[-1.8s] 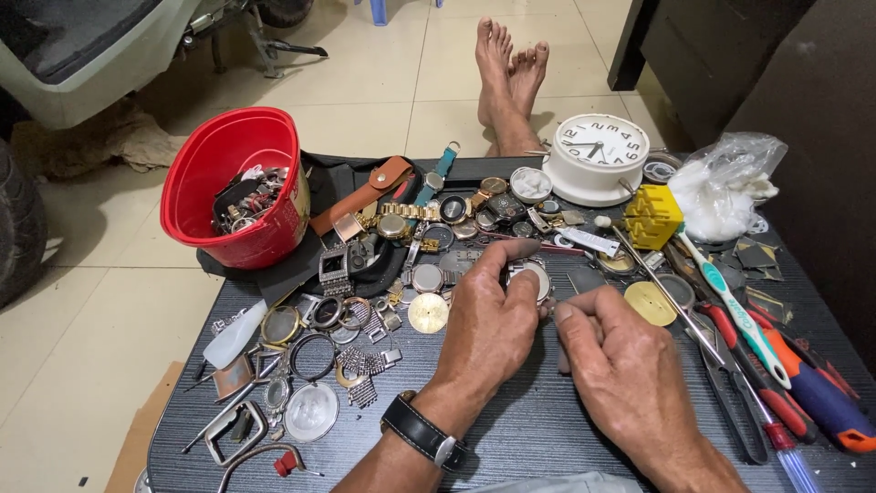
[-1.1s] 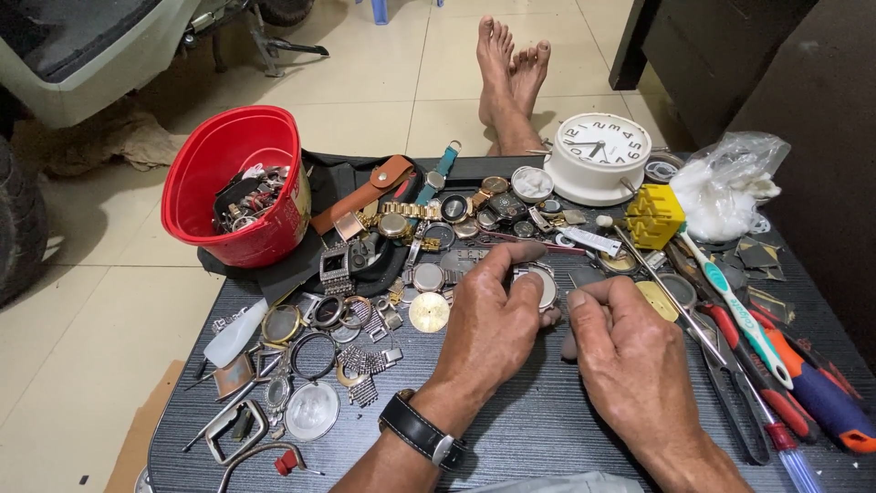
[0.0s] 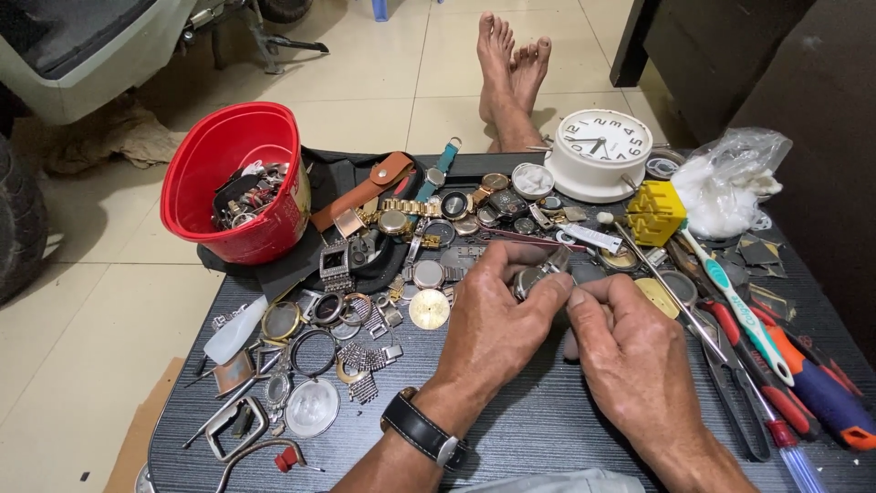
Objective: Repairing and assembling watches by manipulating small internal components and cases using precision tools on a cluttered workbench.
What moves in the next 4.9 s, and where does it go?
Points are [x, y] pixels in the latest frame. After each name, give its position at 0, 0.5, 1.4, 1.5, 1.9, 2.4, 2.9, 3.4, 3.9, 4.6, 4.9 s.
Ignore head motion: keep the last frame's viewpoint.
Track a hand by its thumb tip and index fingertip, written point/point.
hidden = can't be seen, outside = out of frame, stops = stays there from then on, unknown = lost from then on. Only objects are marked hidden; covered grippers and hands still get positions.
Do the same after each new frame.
silver watch with metal bracelet: [535, 279] [536, 272] [546, 270] [544, 269] [533, 270] [539, 272] [542, 274] [545, 277] [550, 285] [560, 295] [566, 300]
left hand: [560, 285]/[544, 261] [545, 286]/[533, 247] [539, 274]/[547, 244] [560, 269]/[544, 240] [531, 269]/[524, 230] [533, 272]/[532, 241] [532, 268]/[531, 242] [536, 273]/[543, 248] [541, 275]/[537, 260] [547, 274]/[553, 273] [558, 276]/[563, 290]
right hand: [574, 301]/[571, 316] [594, 298]/[582, 305] [586, 298]/[588, 278] [579, 301]/[580, 285] [583, 299]/[578, 299] [574, 303]/[570, 309] [579, 304]/[575, 309] stops

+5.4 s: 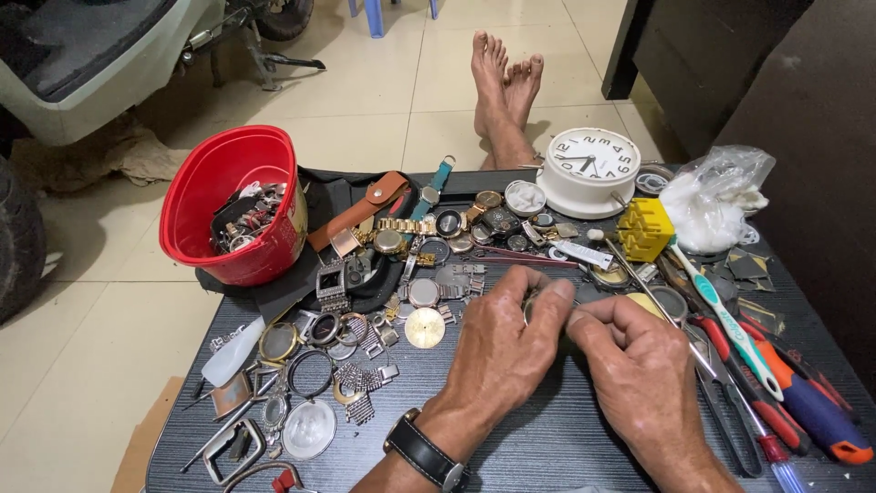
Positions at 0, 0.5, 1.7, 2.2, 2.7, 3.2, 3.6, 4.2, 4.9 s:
silver watch with metal bracelet: [535, 304] [549, 316] [549, 315] [549, 315] [549, 319] [558, 330] [559, 336] [549, 324] [543, 314]
left hand: [560, 291]/[552, 299] [537, 285]/[536, 287] [535, 283]/[540, 291] [534, 284]/[539, 291] [537, 285]/[543, 298] [554, 294]/[553, 325] [554, 295]/[547, 332] [535, 282]/[533, 321] [527, 275]/[535, 300]

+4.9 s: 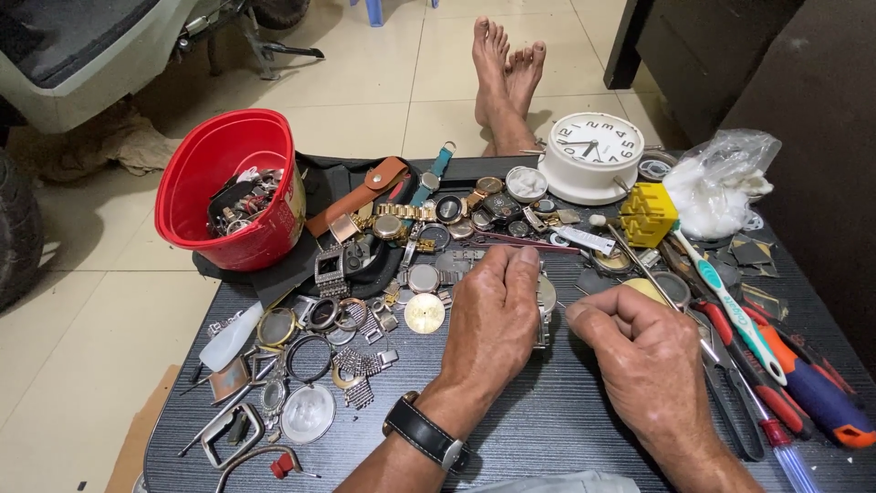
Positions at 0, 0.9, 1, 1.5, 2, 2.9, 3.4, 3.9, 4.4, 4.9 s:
silver watch with metal bracelet: [545, 296] [549, 302] [553, 307] [546, 297] [544, 296] [545, 294] [548, 301] [547, 301] [560, 317] [545, 300]
left hand: [529, 256]/[537, 283] [534, 261]/[535, 297] [542, 265]/[539, 306] [529, 256]/[537, 285] [529, 255]/[535, 287] [529, 256]/[535, 281] [534, 260]/[532, 297] [533, 261]/[534, 296] [555, 273]/[545, 316] [530, 255]/[533, 290]

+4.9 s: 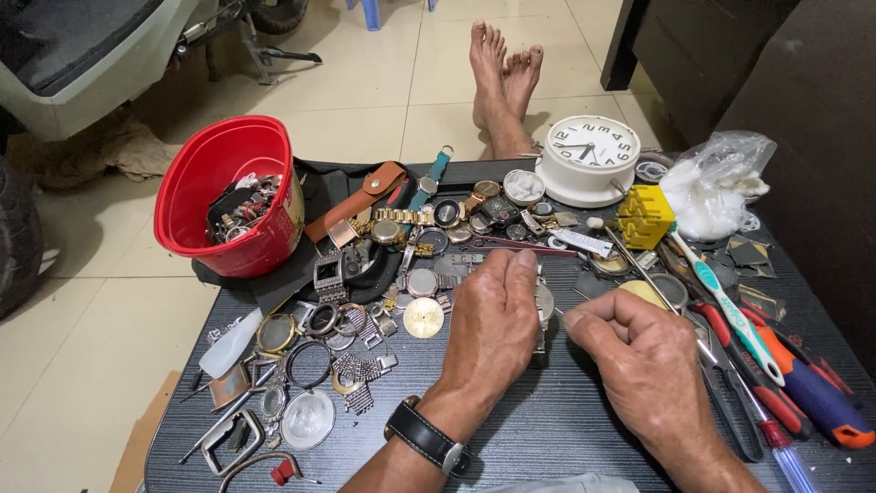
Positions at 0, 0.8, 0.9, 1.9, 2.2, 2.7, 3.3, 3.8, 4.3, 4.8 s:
silver watch with metal bracelet: [543, 304] [548, 305] [549, 306] [554, 315] [553, 330] [542, 293] [551, 305] [556, 297] [557, 302] [550, 285]
thin metal precision tool: [560, 312] hidden hidden [567, 312] hidden hidden hidden [619, 306] [603, 298] [587, 290]
left hand: [527, 259]/[531, 294] [536, 263]/[528, 306] [535, 263]/[530, 304] [547, 273]/[541, 315] [558, 284]/[558, 288] [568, 316]/[552, 269] [562, 336]/[574, 269] [565, 318]/[576, 282] [562, 330]/[568, 272] [561, 297]/[547, 269]
right hand: [575, 325]/[569, 333] [558, 342]/[556, 356] [559, 342]/[559, 355] [581, 316]/[574, 326] [576, 317]/[570, 326] [585, 310]/[575, 312] [581, 296]/[580, 298] [588, 307]/[580, 307] [601, 293]/[581, 300] [606, 305]/[597, 304]

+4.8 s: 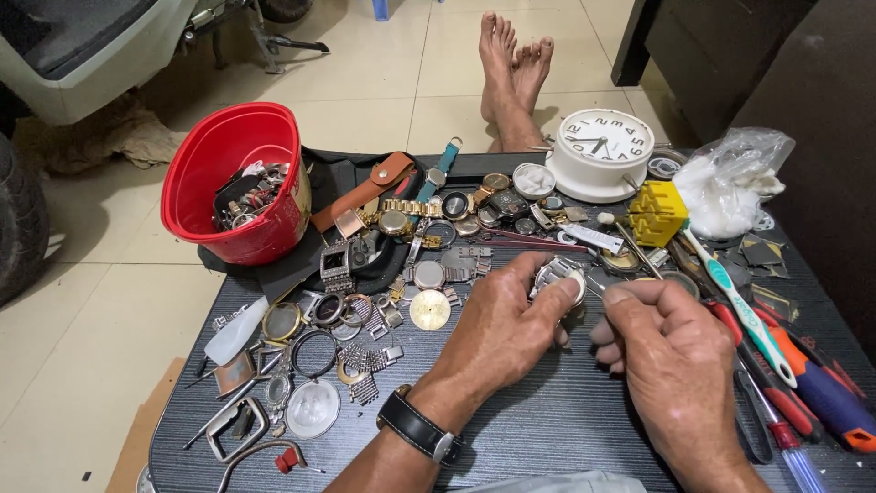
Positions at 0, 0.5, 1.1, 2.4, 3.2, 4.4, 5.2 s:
thin metal precision tool: [595, 285] [590, 286] [590, 290] [579, 300] [583, 290] stops
left hand: [570, 291]/[555, 263] [574, 301]/[567, 274] [571, 296]/[560, 267] [557, 275]/[555, 257] [558, 274]/[547, 253] [558, 273]/[542, 251] [564, 282]/[559, 259]
right hand: [614, 300]/[605, 300] [606, 300]/[596, 306] [606, 304]/[597, 309] [599, 310]/[589, 322] [600, 303]/[590, 311] stops

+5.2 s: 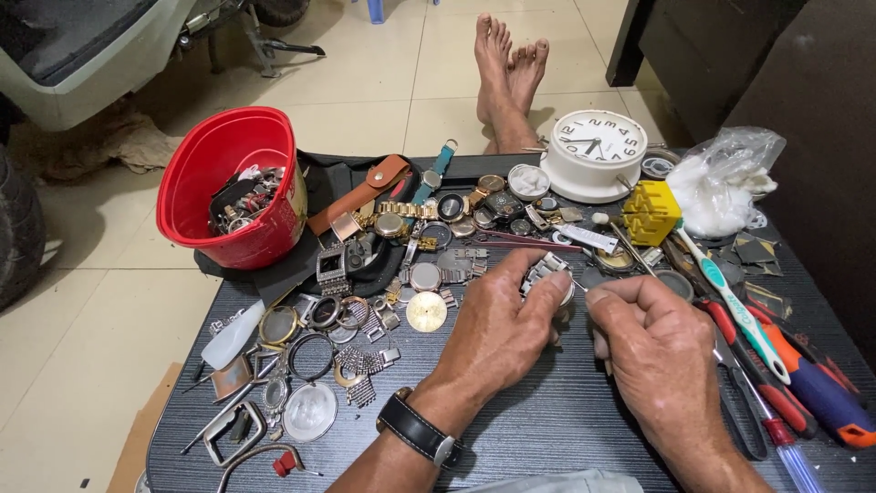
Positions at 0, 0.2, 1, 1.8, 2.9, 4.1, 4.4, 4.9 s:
thin metal precision tool: [582, 286] [582, 287] [573, 289] [574, 286] [563, 298] [570, 286] stops
left hand: [560, 281]/[555, 259] [562, 284]/[552, 262] [545, 268]/[532, 245] [549, 269]/[536, 252] [543, 262]/[529, 250] [543, 262]/[531, 251] [546, 263]/[536, 256] [544, 261]/[533, 248]
right hand: [600, 301]/[589, 308] [599, 301]/[589, 310] [590, 306]/[583, 313] [592, 302]/[583, 310] [581, 313]/[576, 324] [588, 306]/[581, 310] [588, 301]/[581, 306] [583, 309]/[578, 317]

